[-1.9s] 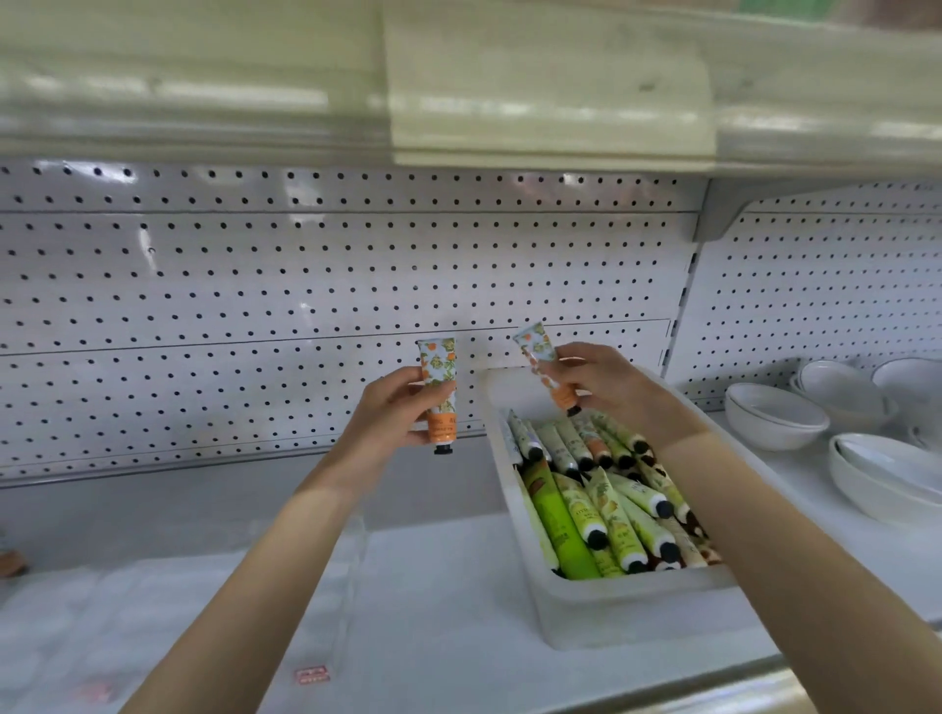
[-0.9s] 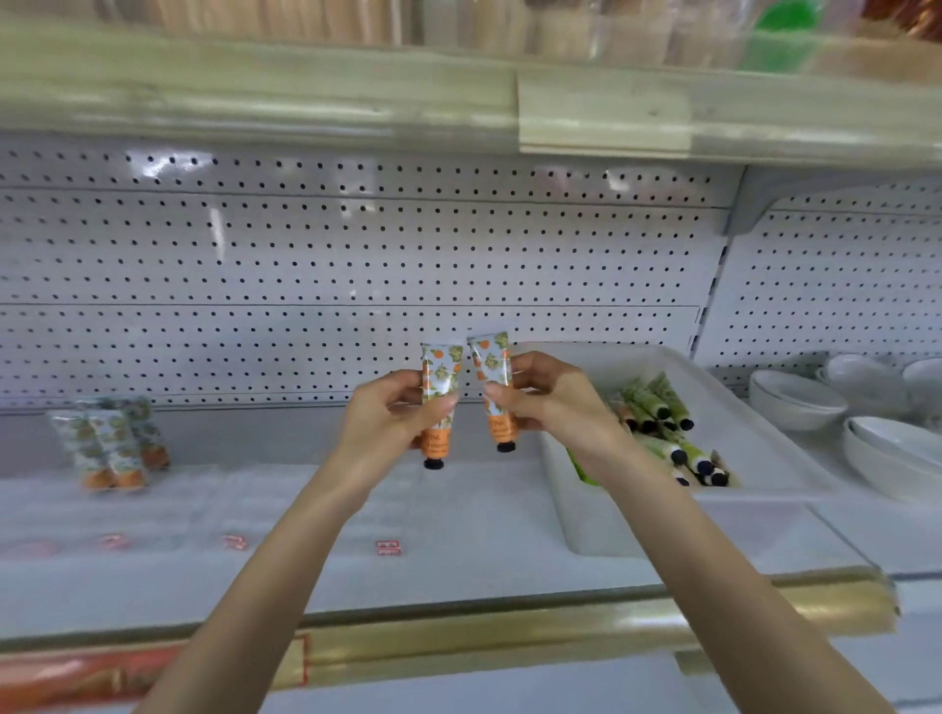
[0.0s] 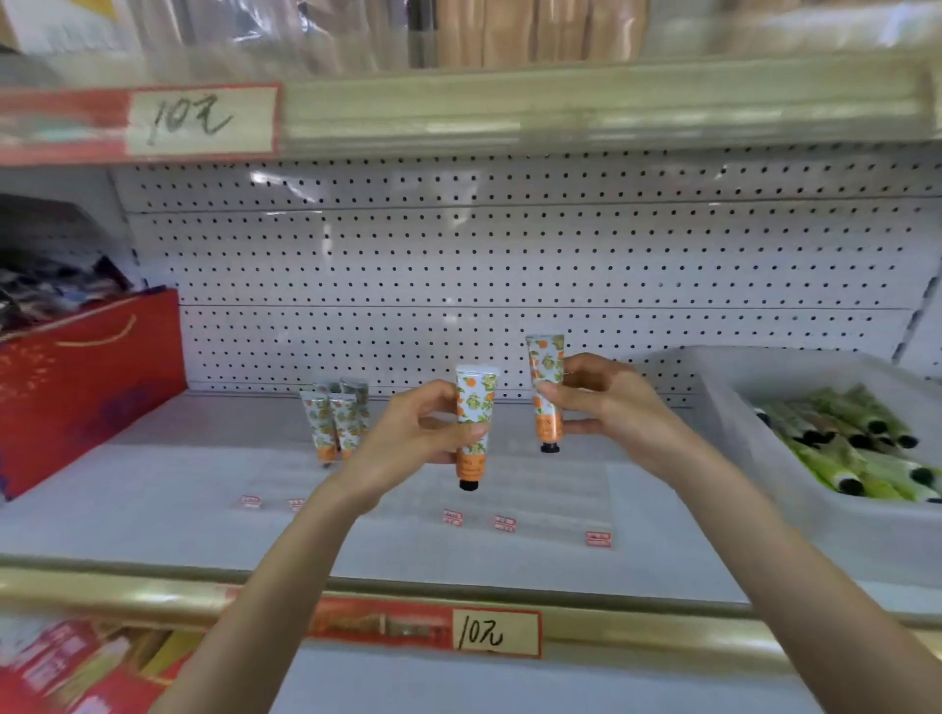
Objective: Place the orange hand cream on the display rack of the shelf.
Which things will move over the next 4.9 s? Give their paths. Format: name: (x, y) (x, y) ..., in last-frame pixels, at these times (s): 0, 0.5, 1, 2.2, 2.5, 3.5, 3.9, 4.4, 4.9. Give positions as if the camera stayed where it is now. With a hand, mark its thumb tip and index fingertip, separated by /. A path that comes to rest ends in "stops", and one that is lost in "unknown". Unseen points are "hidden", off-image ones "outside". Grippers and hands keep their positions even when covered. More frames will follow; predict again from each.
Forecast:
orange hand cream tube: (474, 424) (270, 402) (303, 434) (307, 445) (307, 445) (307, 445) (307, 445) hidden hidden
orange hand cream tube: (548, 390) (385, 403) (333, 433) (332, 444) (332, 444) (332, 444) (332, 444) hidden hidden
left hand: (485, 426)/(480, 411) (272, 406)/(265, 388) (301, 437)/(300, 418) (274, 416)/(270, 401) (264, 358)/(258, 339) (589, 442)/(543, 394) (687, 435)/(630, 393) (707, 383)/(679, 353) (728, 380)/(698, 354)
right hand: (540, 386)/(539, 379) (379, 402)/(388, 394) (325, 432)/(339, 418) (332, 423)/(357, 415) (390, 385)/(420, 350) (740, 457)/(761, 402) (812, 457)/(822, 415) (833, 402)/(844, 376) (831, 408)/(832, 370)

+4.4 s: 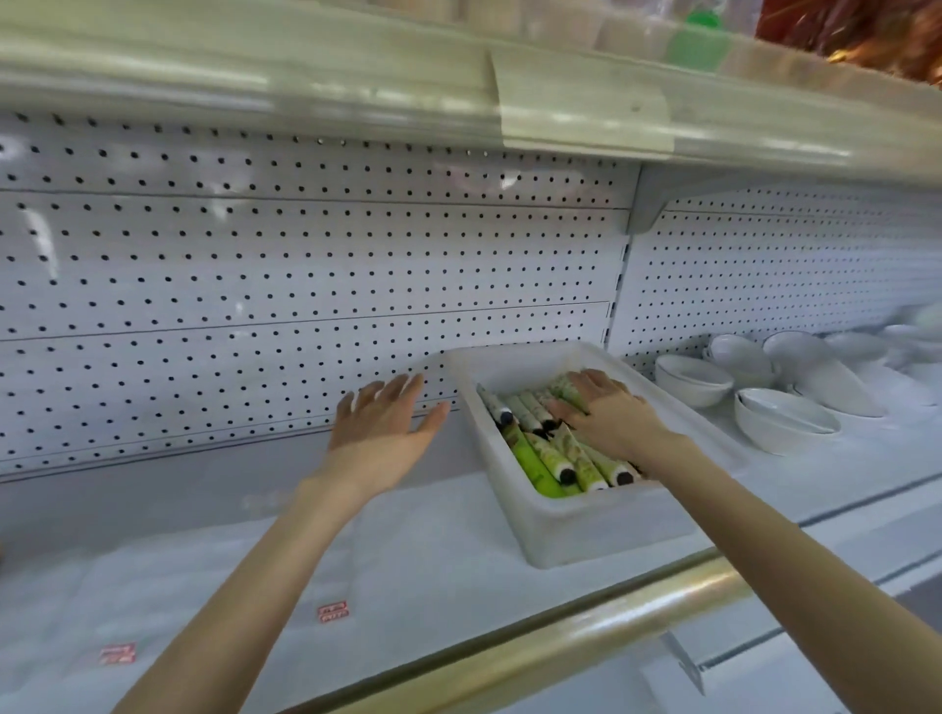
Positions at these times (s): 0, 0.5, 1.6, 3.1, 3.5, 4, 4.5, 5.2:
orange hand cream tube: hidden (554, 407) (542, 404) (421, 362) (417, 371) (423, 347) (401, 397) (362, 501)
orange hand cream tube: hidden hidden (489, 402) (481, 406) (483, 401) (479, 347) (445, 401) (423, 481)
left hand: (443, 401)/(421, 368) (469, 391)/(446, 364) (481, 381)/(462, 363) (416, 363)/(421, 365) (413, 372)/(416, 374) (421, 341)/(424, 342) (406, 388)/(406, 381) (364, 481)/(364, 466)
right hand: (554, 399)/(564, 371) (560, 399)/(561, 363) (540, 411)/(539, 413) (485, 392)/(479, 385) (478, 394)/(472, 382) (473, 330)/(464, 322) (441, 375)/(448, 368) (414, 451)/(415, 433)

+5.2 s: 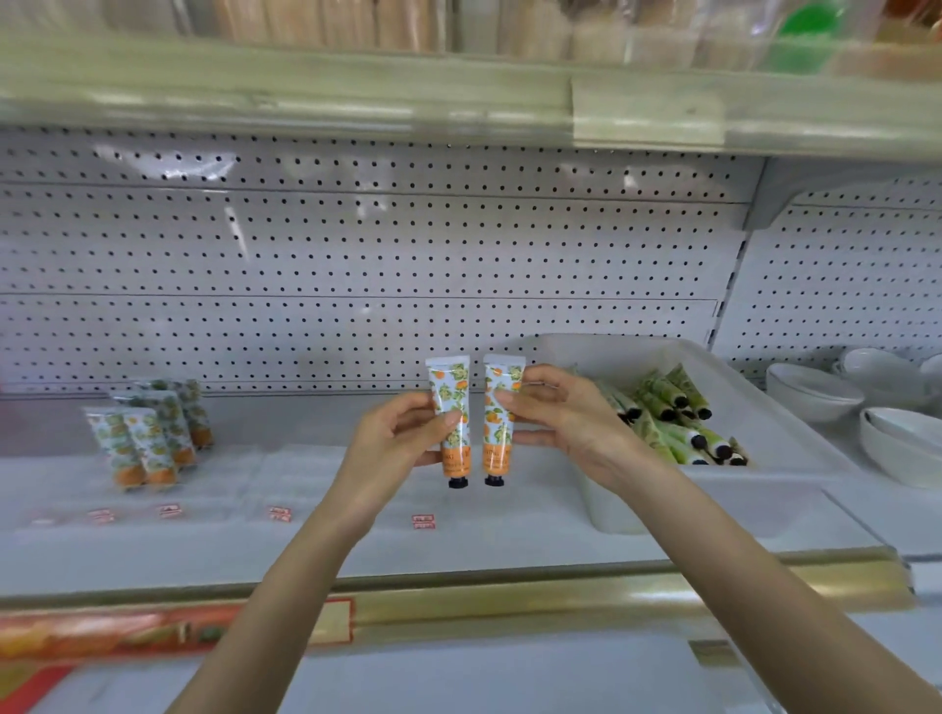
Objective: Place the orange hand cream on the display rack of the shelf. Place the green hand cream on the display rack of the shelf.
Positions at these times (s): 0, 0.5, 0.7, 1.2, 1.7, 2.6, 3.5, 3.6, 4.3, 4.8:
orange hand cream tube: (452, 418) (314, 412) (187, 402) (55, 436) (104, 463) (114, 464) (112, 480) stops
orange hand cream tube: (500, 418) (381, 408) (300, 411) (149, 428) (140, 454) (139, 465) stops
left hand: (455, 411)/(456, 401) (303, 409)/(305, 392) (169, 403)/(168, 387) (36, 440)/(27, 424) (79, 469)/(74, 452) (86, 467)/(85, 444) (55, 362)/(65, 316) (116, 372)/(122, 323) (449, 457)/(422, 397) (495, 423)/(482, 379)
right hand: (496, 396)/(498, 384) (370, 381)/(378, 372) (284, 386)/(299, 375) (126, 410)/(148, 404) (113, 443)/(123, 429) (110, 458)/(122, 440) (276, 355)/(328, 315) (314, 382)/(362, 328) (564, 458)/(592, 399) (626, 427)/(652, 394)

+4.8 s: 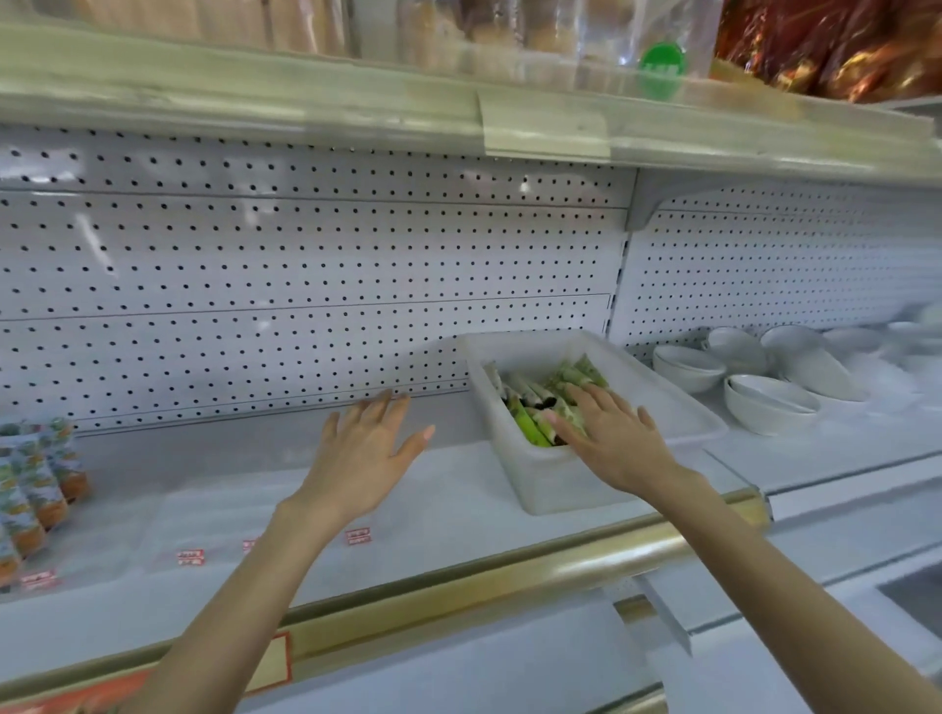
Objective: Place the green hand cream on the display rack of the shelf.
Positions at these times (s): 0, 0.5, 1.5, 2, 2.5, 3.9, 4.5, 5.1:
green floral hand cream tube: hidden (572, 373) (547, 347) (511, 324) (503, 330) (466, 318) (396, 366) (318, 420)
green floral hand cream tube: hidden hidden hidden hidden (597, 381) (541, 316) (439, 358) (363, 412)
left hand: (428, 425)/(409, 383) (478, 386)/(465, 356) (514, 340)/(504, 328) (514, 318)/(510, 317) (506, 321)/(504, 325) (465, 305)/(468, 303) (399, 352)/(401, 355) (322, 402)/(327, 398)
right hand: (549, 414)/(567, 382) (559, 388)/(577, 361) (553, 361)/(557, 360) (518, 340)/(510, 336) (582, 355)/(578, 347) (535, 323)/(534, 316) (433, 364)/(435, 355) (354, 418)/(353, 406)

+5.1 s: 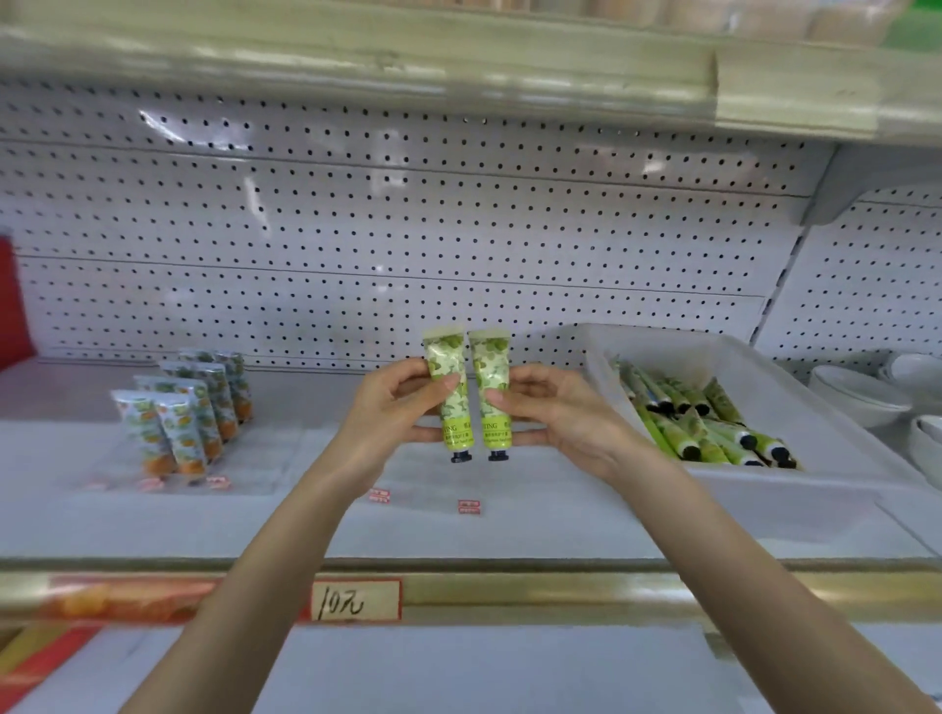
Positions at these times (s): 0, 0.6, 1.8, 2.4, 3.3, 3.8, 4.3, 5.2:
green floral hand cream tube: (452, 393) (314, 427) (227, 324) (267, 362) (257, 376) (255, 386) stops
green floral hand cream tube: (495, 393) (381, 429) (286, 339) (290, 365) (282, 379) (286, 387) stops
left hand: (457, 377)/(461, 374) (312, 414)/(317, 405) (228, 323)/(232, 307) (273, 351)/(263, 342) (267, 366)/(260, 345) (267, 378)/(250, 356) (264, 370)/(260, 358) (238, 326)/(241, 314)
right hand: (485, 397)/(484, 384) (372, 434)/(365, 414) (284, 335)/(290, 337) (282, 366)/(296, 362) (278, 379)/(289, 371) (282, 391)/(294, 382) (280, 388)/(291, 378) (276, 347)/(289, 353)

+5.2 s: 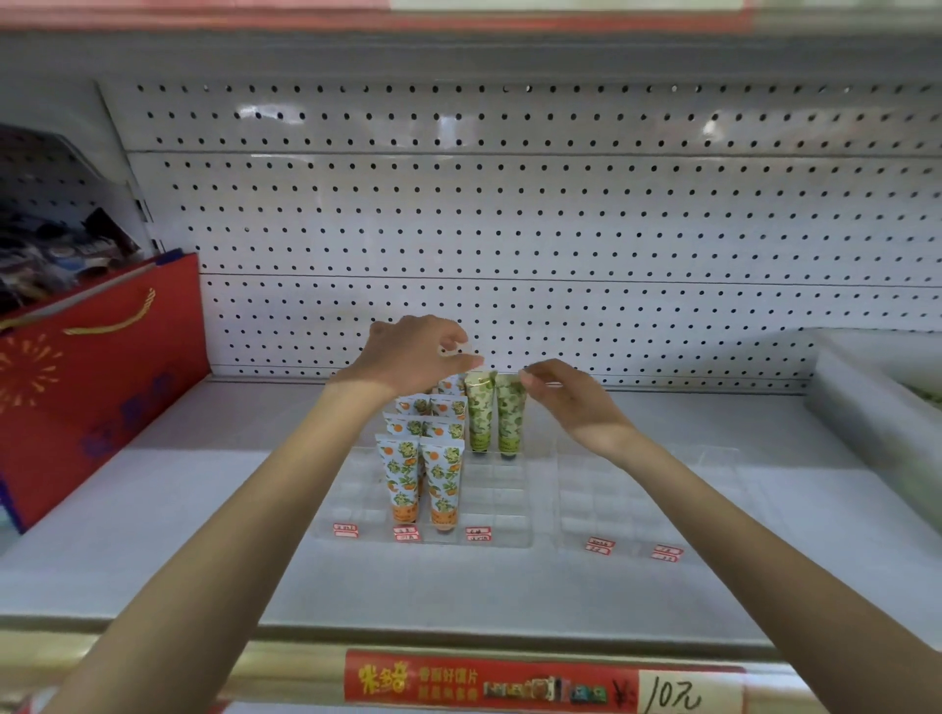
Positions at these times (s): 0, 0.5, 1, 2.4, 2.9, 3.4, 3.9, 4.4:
left hand: (483, 351)/(467, 335) (471, 395)/(441, 329) (603, 486)/(555, 373) outside/(902, 375) outside/(925, 337) outside/(926, 339) outside outside
right hand: (519, 373)/(517, 376) (567, 410)/(590, 355) (726, 471)/(756, 395) outside outside outside outside outside

